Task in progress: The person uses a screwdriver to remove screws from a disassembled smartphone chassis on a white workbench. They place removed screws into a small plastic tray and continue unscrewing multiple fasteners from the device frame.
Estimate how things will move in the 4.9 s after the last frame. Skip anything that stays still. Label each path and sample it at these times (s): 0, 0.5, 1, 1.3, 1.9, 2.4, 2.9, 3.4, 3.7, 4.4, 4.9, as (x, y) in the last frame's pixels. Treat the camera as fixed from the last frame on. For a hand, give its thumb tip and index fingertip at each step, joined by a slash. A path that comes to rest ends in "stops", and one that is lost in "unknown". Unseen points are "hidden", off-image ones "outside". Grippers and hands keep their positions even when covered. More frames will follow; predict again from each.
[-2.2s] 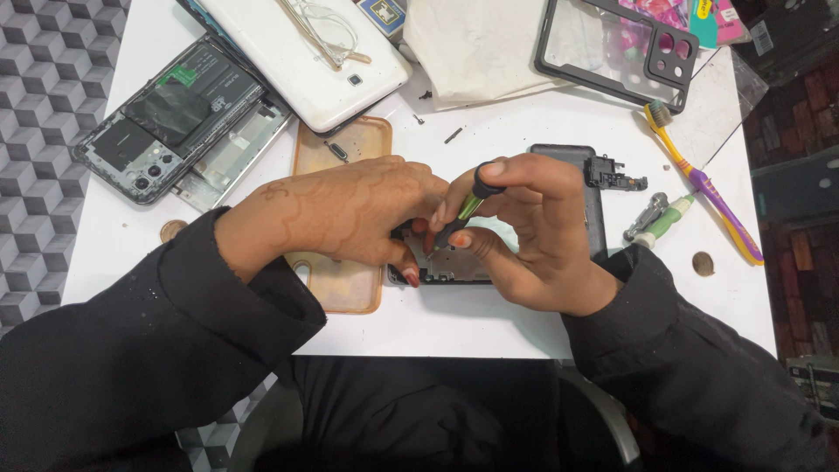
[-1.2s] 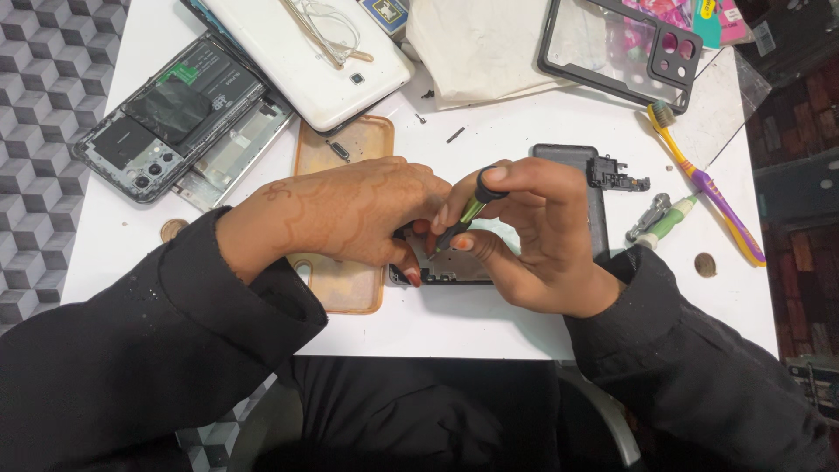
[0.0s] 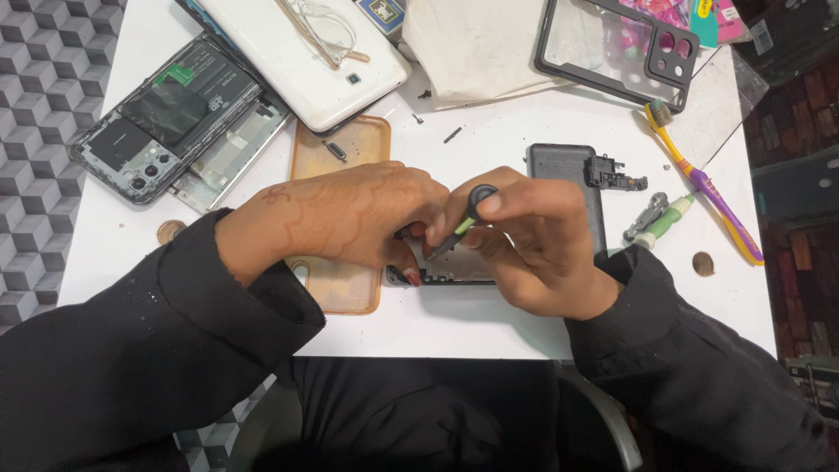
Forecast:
black and green precision screwdriver: (461, 228) (450, 246) (448, 255) (446, 259) (451, 253) (497, 221) (527, 169) (494, 180) (489, 181) (482, 179) (495, 176)
left hand: (413, 278)/(423, 249) (417, 272)/(433, 251) (416, 270)/(418, 257) (417, 268)/(419, 258) (405, 268)/(420, 258) (424, 273)/(430, 251) (416, 256)/(409, 259) (405, 252)/(418, 252) (407, 249)/(429, 247) (328, 170)/(348, 155) (341, 159)/(355, 163)
right hand: (464, 232)/(486, 201) (452, 256)/(466, 235) (465, 270)/(463, 247) (458, 262)/(452, 253) (465, 257)/(468, 241) (489, 231)/(521, 195) (529, 192)/(575, 137) (510, 210)/(525, 148) (502, 203)/(515, 149) (491, 199)/(509, 148) (508, 193)/(534, 143)

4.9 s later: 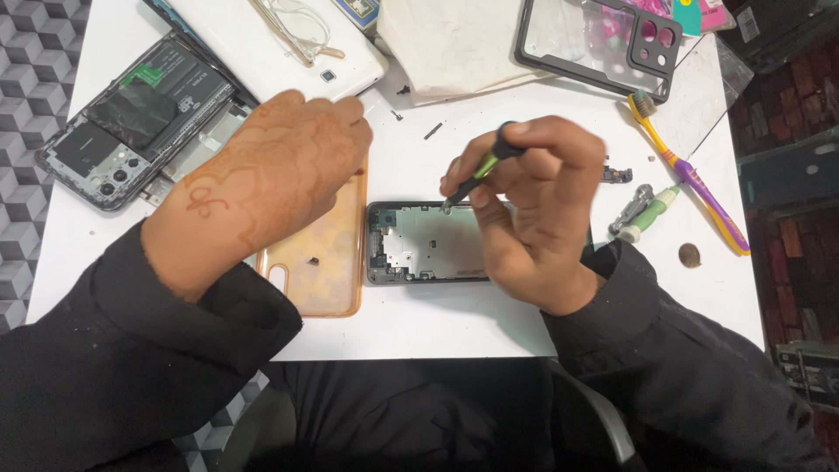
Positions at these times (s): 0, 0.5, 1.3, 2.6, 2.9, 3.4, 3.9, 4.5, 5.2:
black and green precision screwdriver: (478, 172) (478, 163) (464, 160) (465, 161) (472, 166) (465, 159) (469, 161) (469, 149) (473, 152)
left hand: (325, 158)/(339, 162) (430, 226)/(418, 189) (427, 242)/(447, 197) (428, 237)/(447, 204) (429, 242)/(445, 205) (427, 238)/(446, 206) (427, 242)/(441, 208) (429, 245)/(444, 206) (427, 242)/(431, 210)
right hand: (493, 189)/(515, 137) (489, 181)/(514, 121) (446, 177)/(486, 123) (469, 175)/(487, 132) (464, 172)/(499, 128) (459, 170)/(486, 125) (459, 177)/(491, 115) (470, 166)/(504, 94) (468, 167)/(501, 98)

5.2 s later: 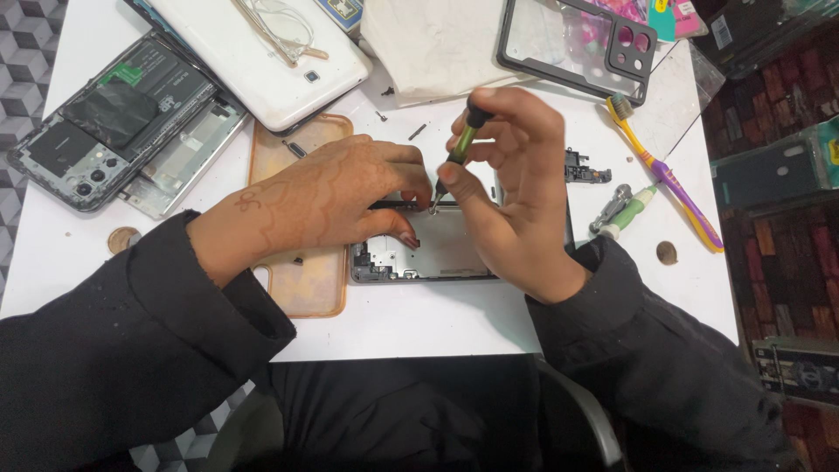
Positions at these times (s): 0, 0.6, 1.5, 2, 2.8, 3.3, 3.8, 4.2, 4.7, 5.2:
black and green precision screwdriver: (458, 153) (464, 158) (484, 158) (472, 155) (469, 152) (472, 151) (472, 153) (471, 154) (472, 154) (434, 164)
left hand: (414, 243)/(417, 210) (421, 218)/(428, 206) (419, 217)/(424, 210) (403, 211)/(424, 193) (290, 172)/(310, 155) (303, 164)/(317, 157) (300, 163)/(312, 154) (303, 167)/(313, 157) (376, 228)/(347, 170) (370, 293)/(385, 200)
right hand: (453, 168)/(483, 100) (478, 164)/(498, 115) (505, 175)/(524, 117) (490, 169)/(505, 109) (484, 161)/(500, 106) (483, 160)/(503, 105) (483, 160)/(502, 107) (481, 159)/(500, 109) (479, 159)/(504, 107) (433, 179)/(481, 132)

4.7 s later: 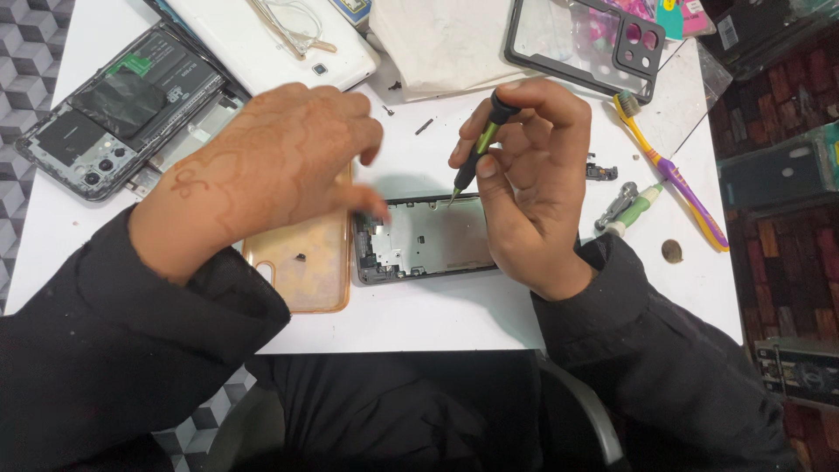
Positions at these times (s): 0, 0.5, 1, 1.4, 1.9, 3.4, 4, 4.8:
black and green precision screwdriver: (478, 149) (440, 160) (438, 160) (437, 162) (417, 165) (427, 154) stops
left hand: (380, 223)/(352, 165) (374, 288)/(389, 196) (372, 284)/(397, 197) (372, 281)/(397, 193) (382, 280)/(404, 208) (376, 282)/(393, 197) stops
right hand: (484, 155)/(512, 102) (439, 175)/(488, 127) (433, 177)/(480, 131) (435, 178)/(478, 131) (417, 183)/(443, 129) (440, 174)/(460, 110) (424, 177)/(456, 109) (424, 183)/(453, 118)

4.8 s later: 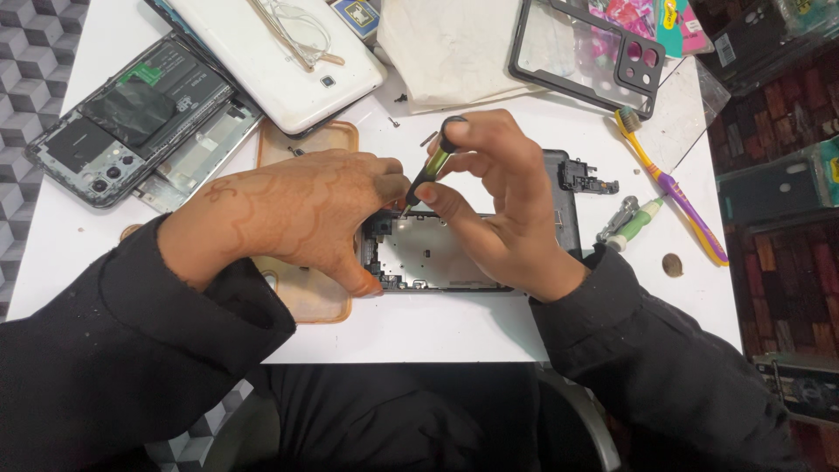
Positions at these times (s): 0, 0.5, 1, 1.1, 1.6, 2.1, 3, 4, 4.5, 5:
black and green precision screwdriver: (429, 170) (431, 171) (432, 168) (433, 165) (432, 173) (426, 173) (448, 178) (490, 176) (458, 210) (440, 209)
left hand: (375, 295)/(395, 206) (375, 297)/(394, 209) (375, 296)/(398, 205) (375, 298)/(396, 205) (372, 293)/(432, 158) (385, 282)/(405, 199) (370, 207)/(392, 216) (384, 224)/(406, 216) (397, 214)/(400, 211) (390, 222)/(405, 216)
right hand: (428, 193)/(458, 131) (429, 190)/(466, 129) (434, 185)/(466, 130) (443, 184)/(467, 130) (445, 192)/(466, 136) (432, 198)/(455, 137) (450, 187)/(486, 137) (487, 186)/(560, 144) (472, 218)/(490, 177) (455, 219)/(463, 179)

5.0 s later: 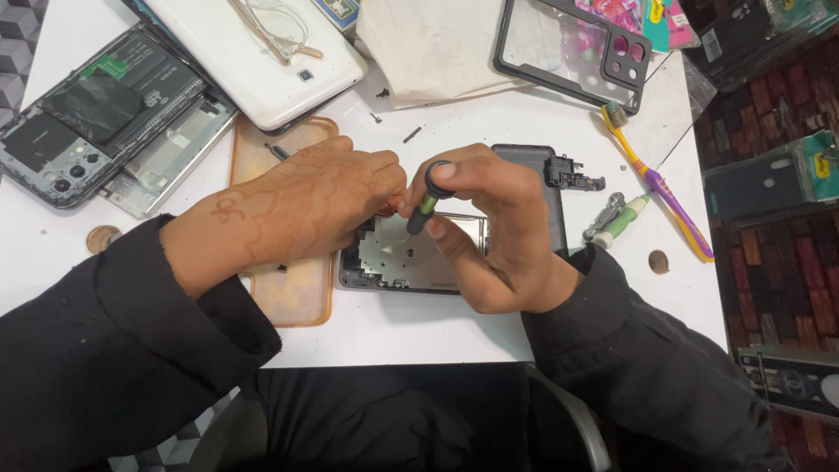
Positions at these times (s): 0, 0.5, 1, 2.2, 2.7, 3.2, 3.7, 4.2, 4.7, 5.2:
black and green precision screwdriver: (425, 207) (418, 205) (410, 216) (410, 209) (407, 221) (416, 228) (414, 228) (412, 216) (408, 211) (436, 173)
left hand: (376, 219)/(392, 214) (374, 218)/(383, 206) (357, 233)/(384, 229) (381, 231)/(381, 225) (378, 233)/(375, 226) (360, 235)/(392, 233) (347, 193)/(380, 172) (316, 166)/(307, 163) (314, 159)/(307, 151) (318, 159)/(324, 148)
right hand: (440, 216)/(446, 176) (431, 216)/(430, 168) (423, 223)/(411, 185) (422, 219)/(421, 182) (418, 227)/(414, 197) (428, 229)/(439, 205) (432, 228)/(438, 206) (434, 219)/(430, 182) (415, 233)/(414, 179) (412, 218)/(478, 108)

